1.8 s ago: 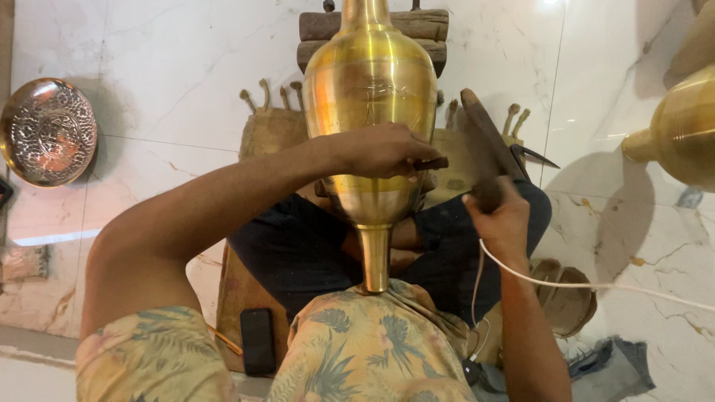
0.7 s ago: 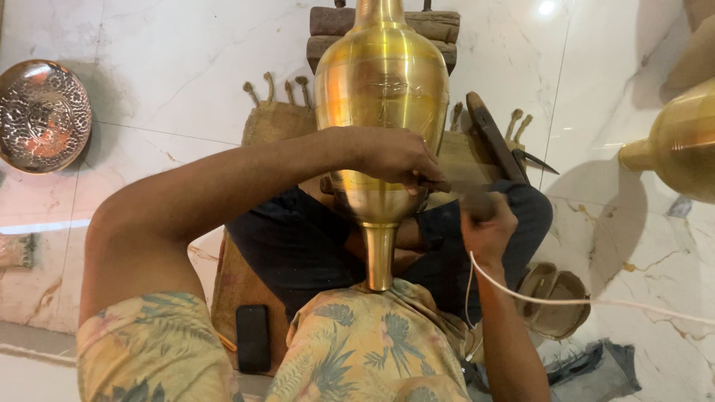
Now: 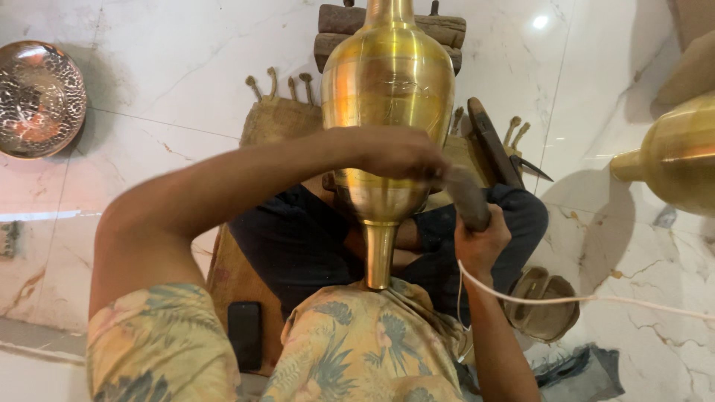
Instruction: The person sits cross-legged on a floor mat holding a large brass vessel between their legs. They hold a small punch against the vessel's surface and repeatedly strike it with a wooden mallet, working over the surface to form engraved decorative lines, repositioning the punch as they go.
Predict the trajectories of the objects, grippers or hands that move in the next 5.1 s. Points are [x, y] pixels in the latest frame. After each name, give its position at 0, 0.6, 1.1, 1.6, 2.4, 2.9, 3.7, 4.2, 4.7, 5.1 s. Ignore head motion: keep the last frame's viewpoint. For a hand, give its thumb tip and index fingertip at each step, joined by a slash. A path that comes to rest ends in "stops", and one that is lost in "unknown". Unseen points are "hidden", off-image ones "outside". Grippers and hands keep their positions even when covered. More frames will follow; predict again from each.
dark wooden mallet stick: [467, 198] [501, 120] [582, 130] [505, 184] [531, 215] [455, 210] [472, 253] [412, 219] [491, 181] [510, 156]
small metal punch: [436, 181] [410, 148] [417, 162] [420, 175] [401, 191] [396, 194] [381, 200] [378, 196] [246, 87] [331, 223]
left hand: [432, 184]/[430, 185] [402, 167]/[419, 141] [408, 177]/[434, 159] [407, 187]/[436, 172] [388, 197]/[415, 194] [379, 201]/[407, 201] [367, 204]/[387, 205] [366, 198]/[388, 201] [265, 101]/[257, 82] [347, 218]/[345, 212]
right hand: [460, 202]/[475, 203] [467, 171]/[492, 153] [473, 189]/[492, 187] [464, 201]/[483, 198] [455, 204]/[470, 210] [448, 208]/[469, 211] [439, 209]/[457, 215] [428, 209]/[443, 217] [472, 219]/[497, 208] [485, 197]/[503, 191]

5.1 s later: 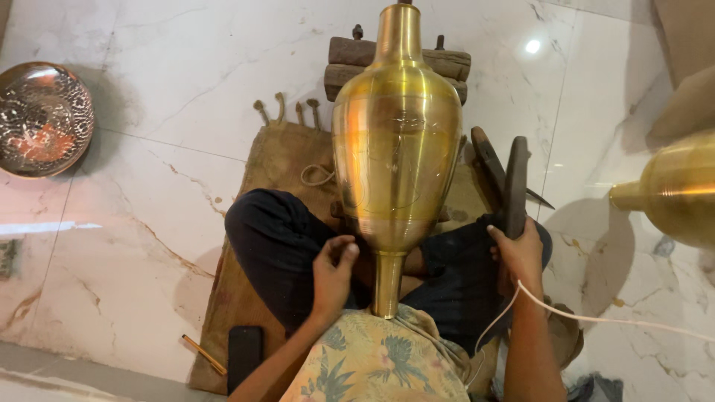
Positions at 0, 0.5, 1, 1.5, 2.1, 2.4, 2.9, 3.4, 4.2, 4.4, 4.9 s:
dark wooden mallet stick: [515, 188] [502, 188] [497, 185] [492, 185] [494, 188] [510, 177] [507, 150] [607, 66] [533, 59] [550, 75] [573, 124]
small metal punch: [338, 251] [368, 264] [373, 272] [376, 272] [319, 244] [308, 129] [412, 94] [421, 92] [436, 95] [444, 100] [462, 123]
left hand: [355, 246]/[353, 240] [398, 268]/[391, 255] [404, 286]/[392, 245] [400, 287]/[377, 250] [341, 237]/[329, 229] [320, 139]/[324, 114] [429, 109]/[421, 72] [434, 111]/[430, 71] [439, 116]/[442, 89] [444, 121]/[456, 94] [451, 140]/[474, 118]
right hand: [491, 228]/[507, 221] [483, 229]/[505, 215] [481, 224]/[503, 212] [477, 224]/[502, 209] [479, 229]/[507, 208] [479, 226]/[519, 190] [498, 213]/[533, 156] [543, 111]/[606, 21] [537, 121]/[543, 47] [527, 137]/[552, 60] [508, 178]/[557, 144]

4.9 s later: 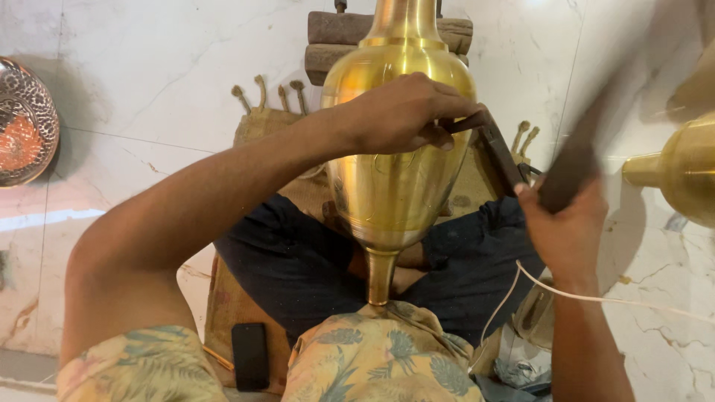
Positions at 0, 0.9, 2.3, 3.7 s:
dark wooden mallet stick: [598, 123] [530, 176] [496, 166] [514, 145]
small metal punch: [465, 123] [462, 157] [435, 158] [441, 96]
left hand: [453, 144]/[480, 117] [441, 168]/[471, 158] [418, 169]/[446, 162] [433, 120]/[458, 95]
right hand: [518, 184]/[576, 146] [484, 197]/[527, 185] [485, 190]/[507, 194] [498, 203]/[555, 166]

